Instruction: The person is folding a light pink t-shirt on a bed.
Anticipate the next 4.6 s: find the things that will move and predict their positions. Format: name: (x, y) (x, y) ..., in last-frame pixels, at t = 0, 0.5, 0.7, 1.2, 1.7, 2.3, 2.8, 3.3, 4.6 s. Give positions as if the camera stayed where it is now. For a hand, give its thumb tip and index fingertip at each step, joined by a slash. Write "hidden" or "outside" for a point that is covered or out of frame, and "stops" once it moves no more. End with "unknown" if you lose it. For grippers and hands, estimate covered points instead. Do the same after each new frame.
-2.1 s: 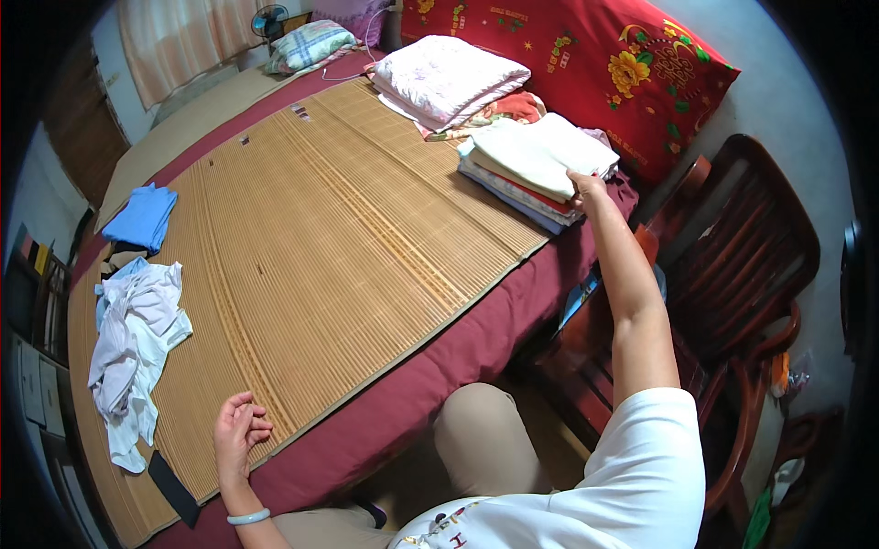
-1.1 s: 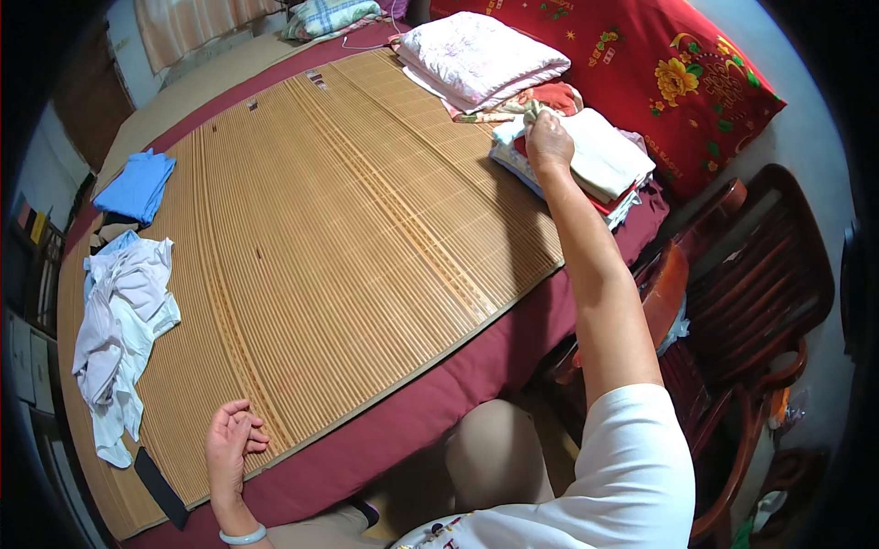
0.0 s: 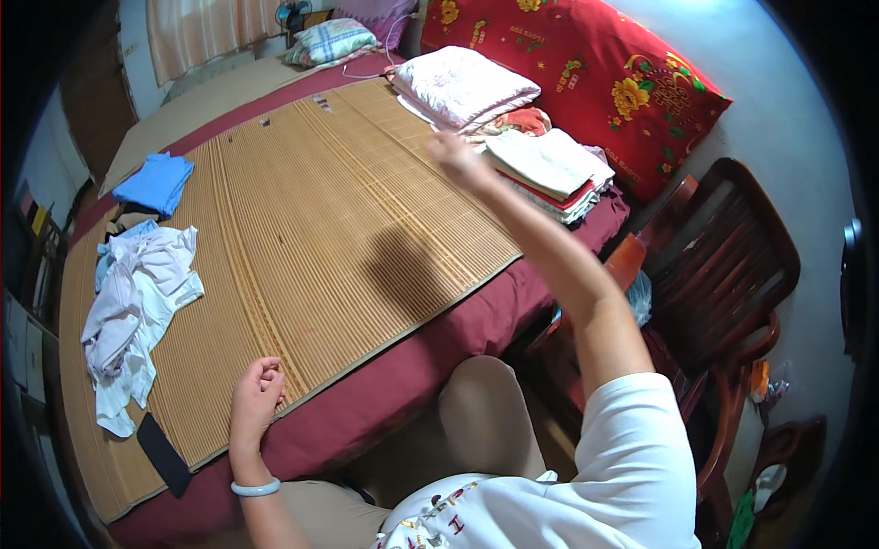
left hand: (281, 376)/(278, 362) (283, 375)/(283, 362) (275, 380)/(273, 369) (282, 363)/(278, 355) (191, 330)/(174, 323) (168, 323)/(151, 321) (286, 204)/(315, 201) (149, 293)/(137, 301) (109, 245)/(110, 248)
right hand: (426, 147)/(434, 144) (325, 290)/(330, 258) (309, 297)/(312, 279) (335, 287)/(334, 261) (333, 296)/(331, 269) stops

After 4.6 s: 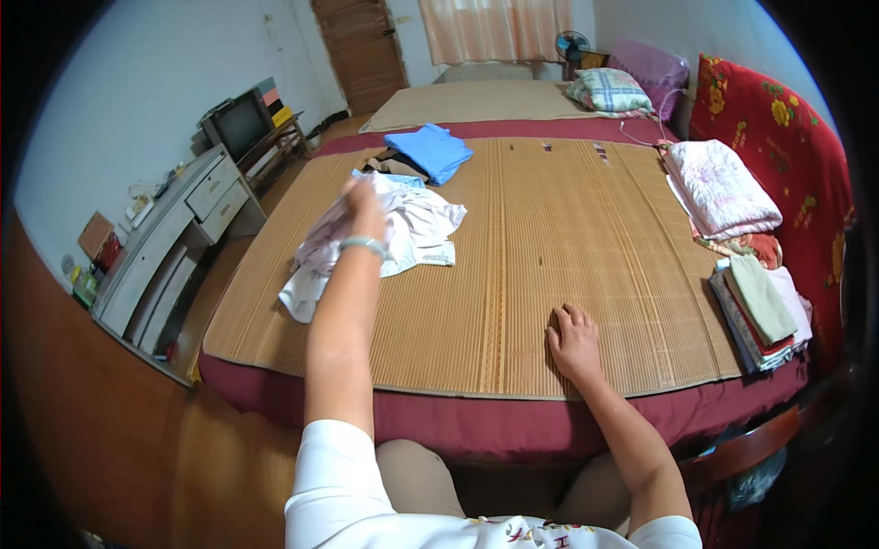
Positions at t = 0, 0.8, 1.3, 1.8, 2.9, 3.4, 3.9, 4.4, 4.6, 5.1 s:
light pink t-shirt: (336, 231) (660, 397) (562, 344) (538, 331) (534, 365) (529, 368) (522, 349) (524, 368) (496, 364) (498, 359)
left hand: (373, 173)/(372, 176) (398, 280)/(403, 278) (300, 306)/(311, 298) (411, 294)/(410, 295) (454, 323)/(446, 312) (458, 315)/(450, 299) (509, 418)/(507, 391) (450, 341)/(459, 324) (432, 314)/(440, 303) (427, 302)/(441, 306)
right hand: (553, 331)/(562, 309) (592, 302)/(582, 302) (578, 304)/(564, 301) (567, 312)/(560, 314) (622, 296)/(621, 294) (654, 281)/(641, 273) (598, 321)/(611, 323) (609, 292)/(605, 282) (594, 300)/(589, 286) (564, 308)/(573, 287)

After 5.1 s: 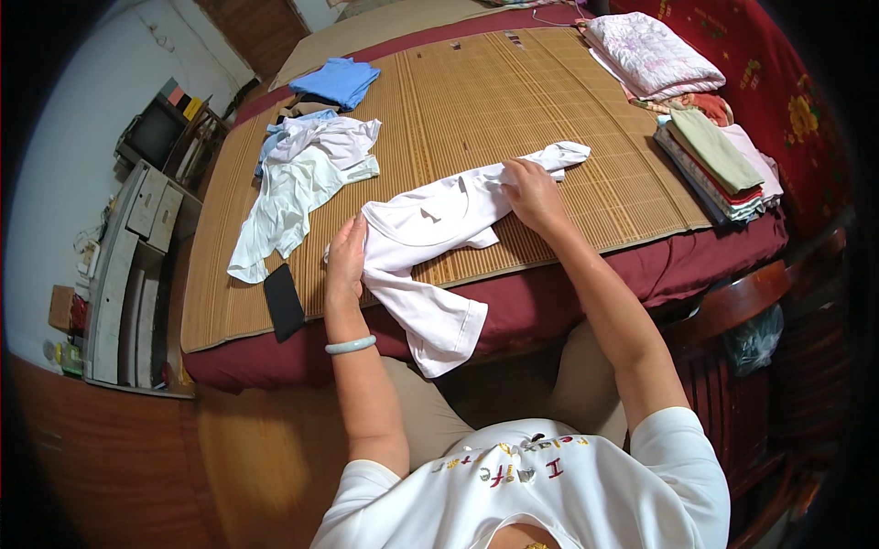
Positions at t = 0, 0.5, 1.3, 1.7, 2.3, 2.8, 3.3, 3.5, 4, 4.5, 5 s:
light pink t-shirt: (429, 240) (434, 235) (430, 231) (448, 231) (451, 240) (443, 240) (445, 240) (452, 231) (460, 221) (447, 227) (438, 226)
left hand: (360, 215)/(376, 215) (371, 221)/(379, 214) (413, 222)/(418, 202) (429, 232)/(432, 214) (433, 229)/(431, 210) (434, 233)/(432, 215) (433, 241)/(432, 222) (444, 246)/(438, 226) (467, 257)/(455, 247) (399, 221)/(394, 219) (380, 219)/(377, 216)
right hand: (503, 185)/(506, 164) (488, 198)/(490, 191) (481, 193)/(477, 188) (539, 163)/(536, 161) unknown

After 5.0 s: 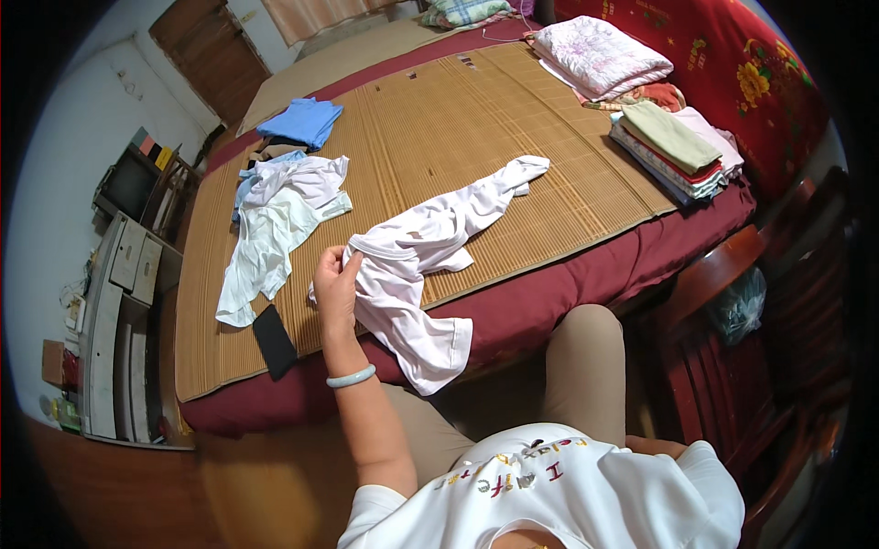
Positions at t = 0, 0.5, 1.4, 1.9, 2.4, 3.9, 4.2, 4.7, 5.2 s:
light pink t-shirt: (415, 251) (421, 250) (418, 256) (419, 254) (423, 255) (419, 282) (421, 274) (418, 281) (394, 244)
left hand: (359, 251)/(356, 249) (392, 269)/(390, 259) (405, 290)/(403, 279) (397, 291)/(403, 282) (419, 308)/(428, 303) (422, 263)/(419, 257) (409, 247)/(390, 251) (414, 250)/(413, 258) (337, 166)/(342, 176)

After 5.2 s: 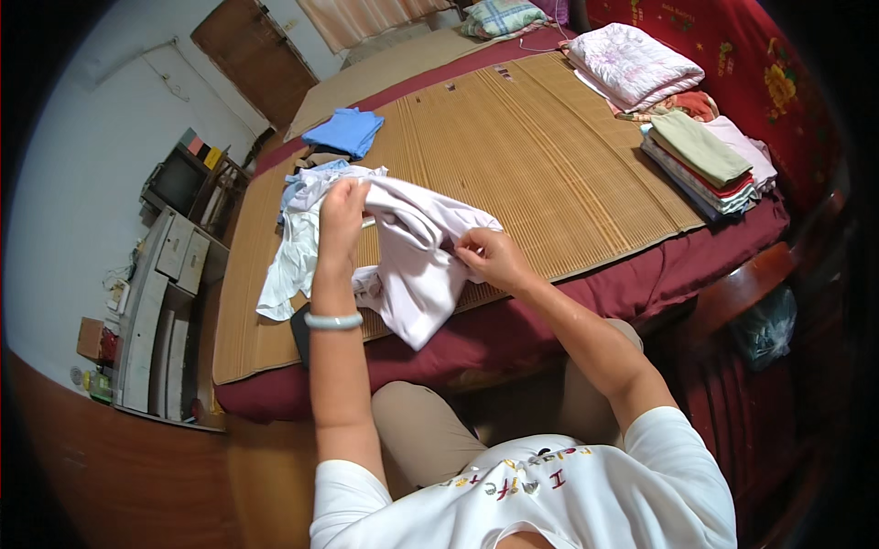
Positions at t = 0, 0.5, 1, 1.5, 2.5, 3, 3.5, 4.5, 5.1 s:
light pink t-shirt: (419, 254) (437, 125) (491, 253) (466, 279) (489, 286) (492, 275) (499, 286) (478, 286) (480, 279)
left hand: (365, 182)/(371, 190) (307, 19)/(335, 10) (328, 269)/(339, 260) (355, 271)/(359, 270) (462, 351)/(453, 339) (415, 306)/(407, 302) (428, 325)/(419, 319) (389, 294)/(385, 300) (383, 293)/(377, 300)
right hand: (459, 254)/(460, 250) (475, 211)/(475, 195) (569, 186)/(581, 181) (480, 261)/(480, 251) (457, 243)/(461, 227) (516, 203)/(520, 180) (498, 245)/(502, 246) (481, 237)/(480, 232) (476, 350)/(463, 316)

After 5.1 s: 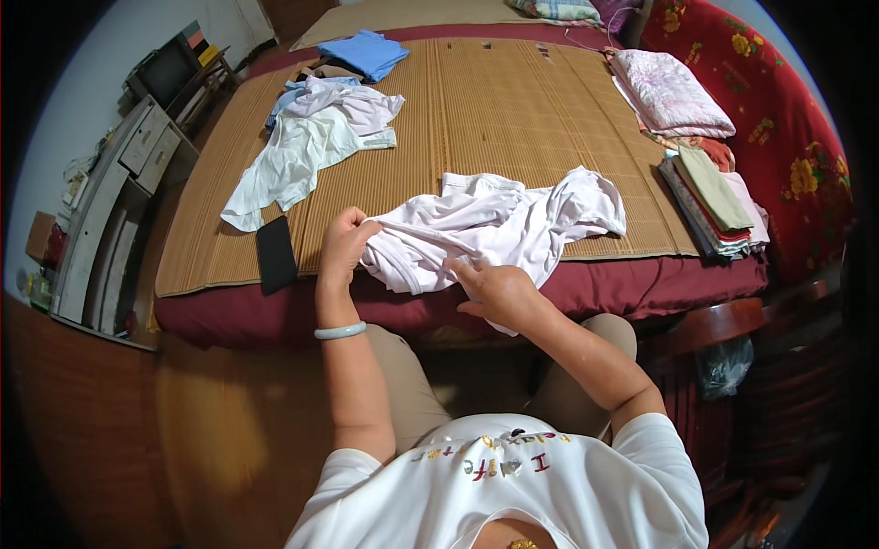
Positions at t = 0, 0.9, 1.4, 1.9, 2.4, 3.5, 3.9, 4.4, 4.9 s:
light pink t-shirt: (488, 236) (479, 228) (474, 235) (476, 235) (461, 191) (475, 216) (484, 221) (480, 214) (461, 221)
left hand: (377, 224)/(369, 230) (411, 286)/(401, 274) (420, 290)/(406, 279) (419, 286)/(405, 275) (364, 232)/(352, 232) (368, 222)/(362, 231) (423, 222)/(393, 175) (444, 193)/(438, 174) (357, 201)/(351, 181)
right hand: (464, 309)/(459, 270) (471, 147)/(470, 144) (443, 183)/(441, 172) (443, 182)/(442, 173) (536, 81)/(539, 88) (585, 141)/(581, 144) (498, 171)/(506, 148) (538, 181)/(534, 153) (742, 457)/(772, 431)

